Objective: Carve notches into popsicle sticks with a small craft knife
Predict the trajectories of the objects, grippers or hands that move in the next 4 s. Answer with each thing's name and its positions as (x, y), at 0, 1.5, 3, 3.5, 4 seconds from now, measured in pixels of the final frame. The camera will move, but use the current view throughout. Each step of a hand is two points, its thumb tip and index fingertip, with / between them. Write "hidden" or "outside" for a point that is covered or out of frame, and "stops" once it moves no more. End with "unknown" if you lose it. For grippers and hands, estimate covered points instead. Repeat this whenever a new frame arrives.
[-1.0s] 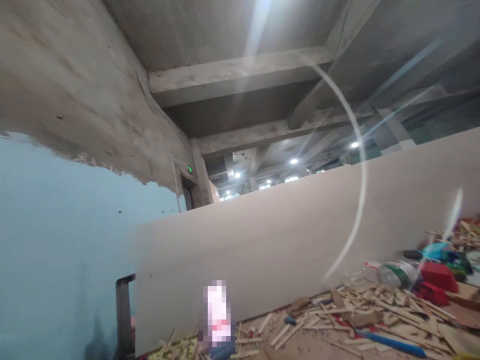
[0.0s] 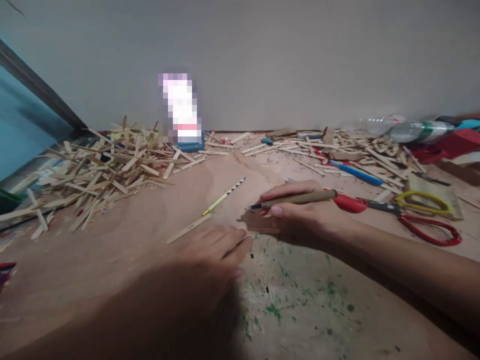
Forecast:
craft knife with olive wooden handle: (296, 199) (268, 222) (264, 223) (270, 227) (271, 225)
popsicle stick with pencil marks: (246, 230) (240, 245) hidden hidden (226, 245)
left hand: (240, 258)/(248, 245) (194, 326)/(214, 315) unknown
right hand: (261, 207)/(252, 201) (237, 246)/(232, 236) (235, 245)/(233, 237) (237, 248)/(236, 247) (234, 245)/(234, 245)

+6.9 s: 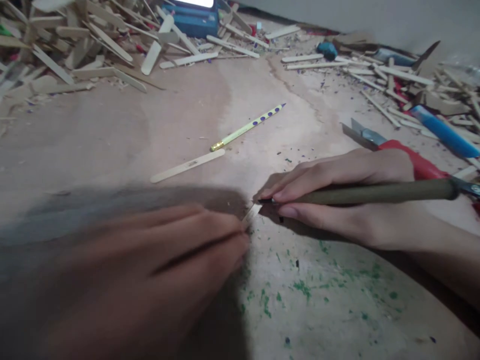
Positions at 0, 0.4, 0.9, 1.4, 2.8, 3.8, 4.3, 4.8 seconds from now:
craft knife with olive wooden handle: (360, 194) (360, 201) (340, 212) (333, 215) (321, 229) (327, 231) (353, 207) (344, 206)
popsicle stick with pencil marks: (251, 207) (250, 211) (245, 212) (243, 221) (241, 223) (240, 223) (239, 219) (237, 204)
right hand: (271, 216)/(268, 211) (271, 220)/(268, 218) (268, 235)/(264, 227) (255, 233)/(254, 221) (256, 243)/(248, 236) (253, 240)/(258, 243) (267, 232)/(268, 224) (258, 225)/(259, 214)

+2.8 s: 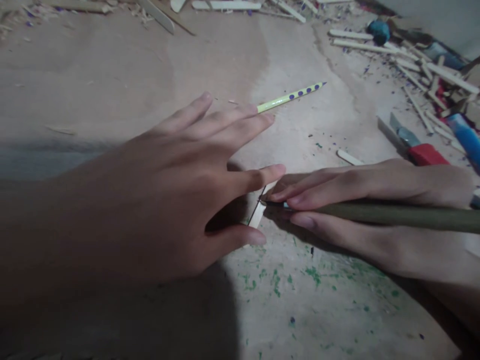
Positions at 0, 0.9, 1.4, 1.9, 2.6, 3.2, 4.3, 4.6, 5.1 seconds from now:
craft knife with olive wooden handle: (379, 214) (392, 217) (423, 195) (419, 191) (394, 185) (389, 194) (399, 193) (403, 195) (407, 198)
popsicle stick with pencil marks: (261, 203) (261, 203) (267, 197) (260, 183) (265, 177) (265, 178) (270, 181) stops
left hand: (254, 226)/(277, 171) (268, 236)/(281, 167) (266, 203)/(256, 206) (233, 186)/(239, 201) (251, 177)/(237, 196) (257, 185)/(226, 199) (256, 188)/(239, 191) (252, 192)/(231, 198) (253, 190)/(247, 190)
right hand: (282, 223)/(286, 212) (283, 219)/(296, 221) (301, 212)/(310, 203) (291, 204)/(300, 191) (283, 196)/(289, 182) (282, 191)/(297, 186) (286, 209)/(298, 187) (292, 191)/(302, 196) (300, 190)/(310, 199)

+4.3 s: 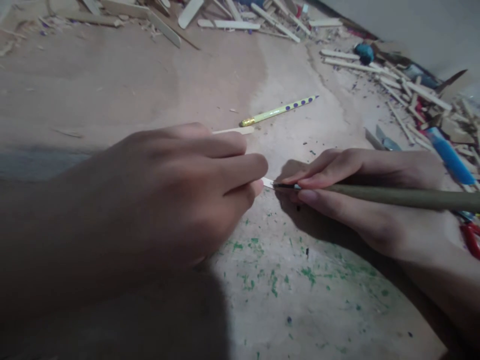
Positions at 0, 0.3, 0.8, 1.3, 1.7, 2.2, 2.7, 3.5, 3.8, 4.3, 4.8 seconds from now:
craft knife with olive wooden handle: (381, 195) (385, 197) (388, 200) (417, 188) (403, 200) (392, 200) (393, 209) (378, 208) (382, 220) (390, 233) (382, 218)
popsicle stick with pencil marks: (268, 184) (268, 183) (270, 184) (272, 185) (269, 194) (268, 200) (260, 204) (254, 207) (255, 205) stops
left hand: (256, 190)/(238, 194) (252, 194)/(230, 201) (253, 192)/(246, 193) (247, 198)/(238, 205) (259, 236)/(265, 213) (266, 217)/(244, 232) (245, 212)/(269, 192) (255, 220)/(262, 183) (255, 224)/(274, 176) (258, 228)/(242, 192) (253, 239)/(271, 177)
right hand: (283, 210)/(294, 190) (288, 194)/(298, 198) (296, 193)/(304, 202) (304, 184)/(316, 189) (297, 195)/(308, 199) (291, 203)/(301, 204) (285, 215)/(291, 214) (277, 214)/(280, 196) (273, 212)/(283, 207) (293, 224)/(285, 212) (277, 205)/(284, 203)

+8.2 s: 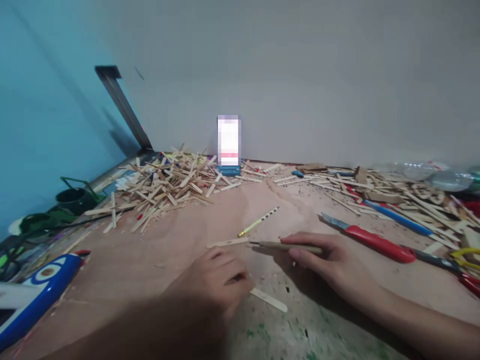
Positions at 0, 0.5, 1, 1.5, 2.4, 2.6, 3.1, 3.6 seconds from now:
craft knife with olive wooden handle: hidden hidden hidden (303, 228) (322, 217) (319, 227) (310, 237) (301, 236)
left hand: (237, 284)/(245, 295) (241, 284)/(245, 292) (243, 284)/(244, 282) (234, 281)/(244, 286) (231, 277)/(250, 290) (232, 277)/(248, 293) (227, 278)/(247, 292) (228, 278)/(247, 292)

